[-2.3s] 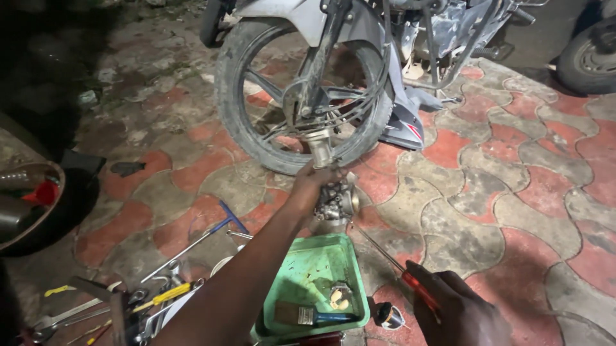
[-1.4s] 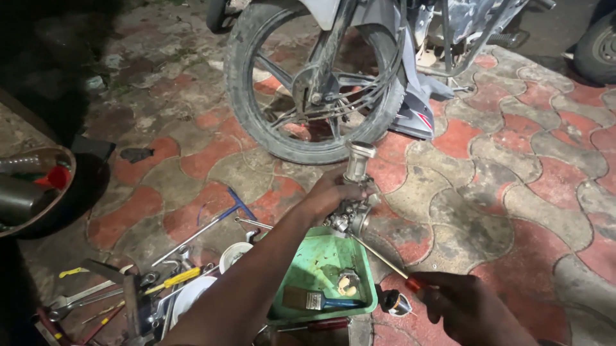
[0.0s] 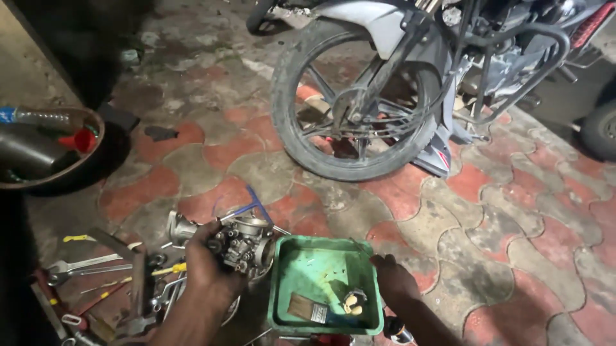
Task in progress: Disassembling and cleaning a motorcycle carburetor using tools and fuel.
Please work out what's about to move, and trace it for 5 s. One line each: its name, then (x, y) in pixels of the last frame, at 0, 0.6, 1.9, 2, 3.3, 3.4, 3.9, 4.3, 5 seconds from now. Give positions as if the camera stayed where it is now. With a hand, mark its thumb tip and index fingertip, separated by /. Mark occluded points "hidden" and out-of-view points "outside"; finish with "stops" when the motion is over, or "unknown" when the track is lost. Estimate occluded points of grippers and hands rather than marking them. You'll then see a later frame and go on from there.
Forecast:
metal carburetor: (236, 244) (234, 246) (241, 246) (242, 246) (265, 235) (266, 233) (277, 239) (279, 243) (281, 243)
long red-handled screwdriver: hidden (374, 260) (378, 258) (373, 257) (382, 250) (382, 245) (390, 245) (387, 247) (393, 250)
left hand: (221, 222)/(249, 215) (215, 224)/(238, 216) (226, 223)/(248, 220) (227, 223)/(248, 220) (231, 213)/(276, 209) (235, 214)/(281, 213) (251, 212)/(287, 221) (261, 215)/(288, 223) (266, 213)/(286, 220)
right hand: (383, 269)/(374, 259) (381, 265)/(376, 257) (382, 262)/(382, 255) (381, 266)/(375, 255) (421, 256)/(431, 255) (420, 256)/(440, 248) (431, 250)/(462, 240) (424, 245)/(456, 235) (430, 245)/(460, 235)

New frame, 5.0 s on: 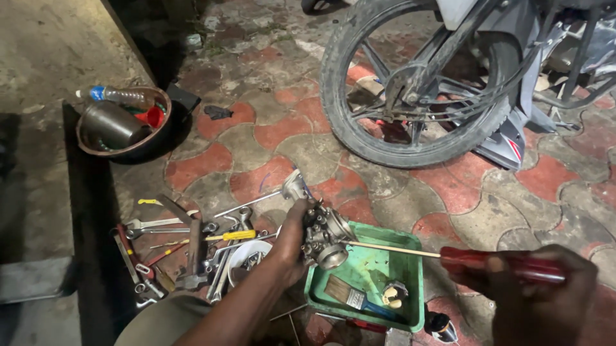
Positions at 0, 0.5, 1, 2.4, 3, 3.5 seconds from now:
long red-handled screwdriver: (449, 258) (443, 258) (446, 259) (441, 258) (438, 264) (432, 264)
left hand: (308, 201)/(329, 210) (303, 199)/(327, 207) (304, 200)/(325, 210) (303, 199)/(328, 208) (302, 202)/(327, 210) (291, 195)/(328, 208)
right hand: (499, 259)/(544, 252) (492, 262)/(539, 255) (491, 267)/(537, 261) (487, 265)/(528, 260) (484, 275)/(540, 268) (474, 272)/(525, 268)

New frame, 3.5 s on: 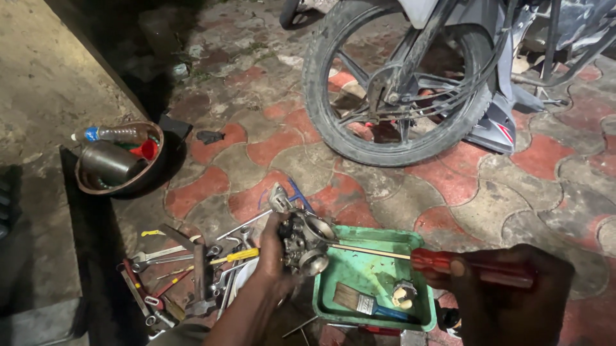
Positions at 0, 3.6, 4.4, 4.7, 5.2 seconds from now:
metal carburetor: (304, 240) (351, 284) (278, 198) (276, 198) (299, 205)
long red-handled screwdriver: (420, 259) hidden (330, 270) (336, 279) (313, 285)
left hand: (279, 208)/(316, 216) (341, 244)/(339, 240) (253, 181)/(283, 180) (244, 181)/(271, 178) (272, 187)/(300, 196)

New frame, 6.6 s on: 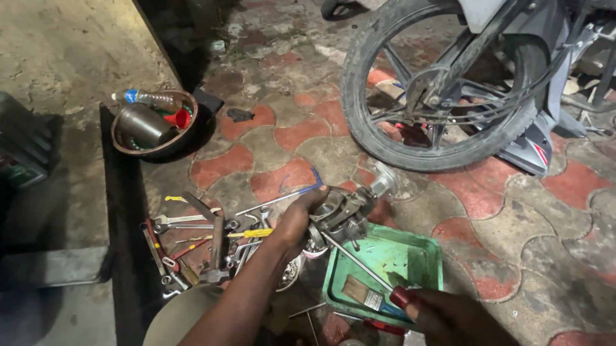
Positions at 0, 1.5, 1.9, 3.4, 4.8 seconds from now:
metal carburetor: (342, 213) (336, 217) (341, 230) (344, 227) (349, 227)
long red-handled screwdriver: (398, 295) (307, 291) stops
plastic fuel bottle with green label: hidden (328, 343) hidden (388, 334) hidden
left hand: (321, 190)/(339, 199) (331, 198)/(336, 206) (338, 213)/(341, 217) (365, 231)/(332, 218) (349, 219)/(333, 216)

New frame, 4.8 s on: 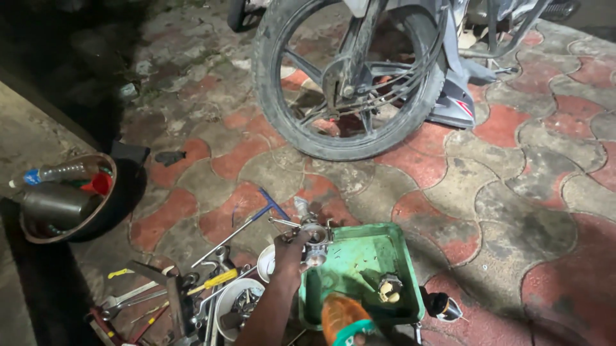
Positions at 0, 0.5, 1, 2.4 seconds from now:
left hand: (308, 233)/(294, 234) (314, 247)/(307, 228) (305, 250)/(305, 223) (291, 234)/(310, 235)

